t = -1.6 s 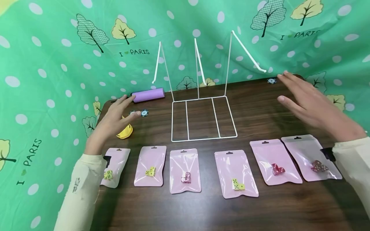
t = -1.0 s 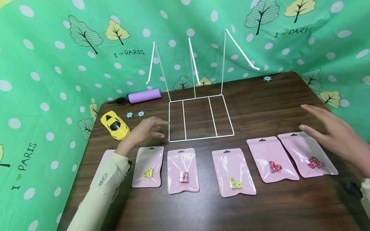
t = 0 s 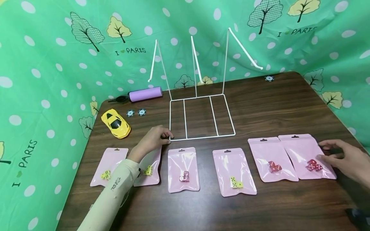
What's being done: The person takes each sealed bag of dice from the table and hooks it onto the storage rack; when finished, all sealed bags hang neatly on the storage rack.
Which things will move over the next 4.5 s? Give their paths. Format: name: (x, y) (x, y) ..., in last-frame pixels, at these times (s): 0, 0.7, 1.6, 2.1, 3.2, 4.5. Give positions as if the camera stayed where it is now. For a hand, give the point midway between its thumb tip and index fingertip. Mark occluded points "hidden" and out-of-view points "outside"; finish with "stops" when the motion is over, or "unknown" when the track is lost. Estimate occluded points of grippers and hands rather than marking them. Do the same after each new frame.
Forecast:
pink bag of red dice: (306, 157) (312, 153) (309, 109) (293, 101) (248, 81) (229, 51)
right hand: (331, 151) (332, 150) (333, 107) (319, 98) (267, 76) (292, 47)

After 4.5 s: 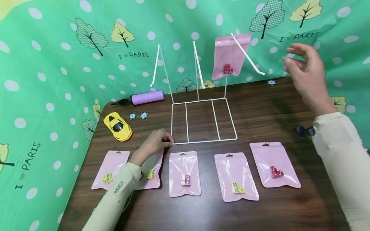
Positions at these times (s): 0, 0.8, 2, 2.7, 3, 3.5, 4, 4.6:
pink bag of red dice: (274, 165) (274, 165) (274, 165) (278, 157) (285, 135) (285, 113) (266, 101) (247, 83)
right hand: (294, 51) (343, 113) (299, 163) (296, 157) (310, 137) (314, 116) (293, 104) (270, 80)

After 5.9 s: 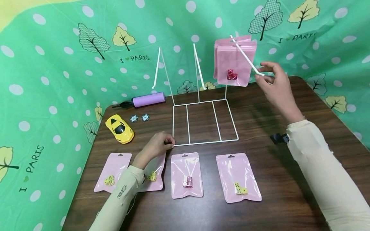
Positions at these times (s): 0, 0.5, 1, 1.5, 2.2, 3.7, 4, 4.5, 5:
pink bag of yellow dice: (238, 177) (238, 177) (238, 177) (238, 177) (236, 178) (215, 125) (211, 114) (204, 97) (198, 77)
right hand: (265, 68) (297, 93) (289, 138) (277, 165) (255, 173) (241, 126) (237, 114) (226, 94) (218, 76)

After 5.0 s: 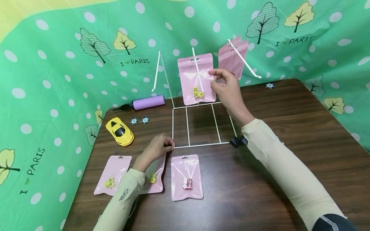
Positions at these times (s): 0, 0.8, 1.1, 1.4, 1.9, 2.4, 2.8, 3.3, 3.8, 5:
pink bag of yellow dice: (112, 175) (112, 175) (112, 175) (112, 175) (112, 175) (112, 175) (115, 175) (114, 177) (115, 180) (132, 129)
left hand: (178, 149) (178, 149) (174, 147) (161, 145) (127, 154) (112, 169) (112, 175) (112, 179) (108, 184) (122, 135)
right hand: (217, 78) (244, 79) (254, 94) (251, 115) (244, 135) (242, 138) stops

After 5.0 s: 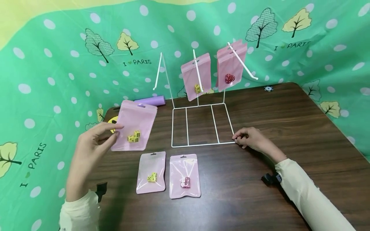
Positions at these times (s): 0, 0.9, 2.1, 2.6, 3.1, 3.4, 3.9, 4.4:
pink bag of yellow dice: (135, 126) (156, 108) (164, 79) (164, 74) stops
left hand: (124, 133) (145, 115) (158, 87) (135, 102) (129, 136) (133, 153) (145, 171) (149, 174)

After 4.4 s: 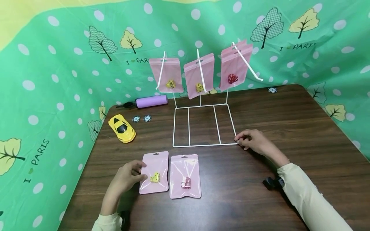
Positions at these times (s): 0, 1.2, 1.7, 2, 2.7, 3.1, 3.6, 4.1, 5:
pink bag of yellow dice: (154, 173) (141, 162) (138, 135) (144, 129) (158, 114) (160, 107) (163, 92) (166, 80) (166, 78)
left hand: (151, 173) (136, 163) (133, 138) (135, 135) (149, 119) (153, 111) (159, 94) (162, 86) (145, 132)

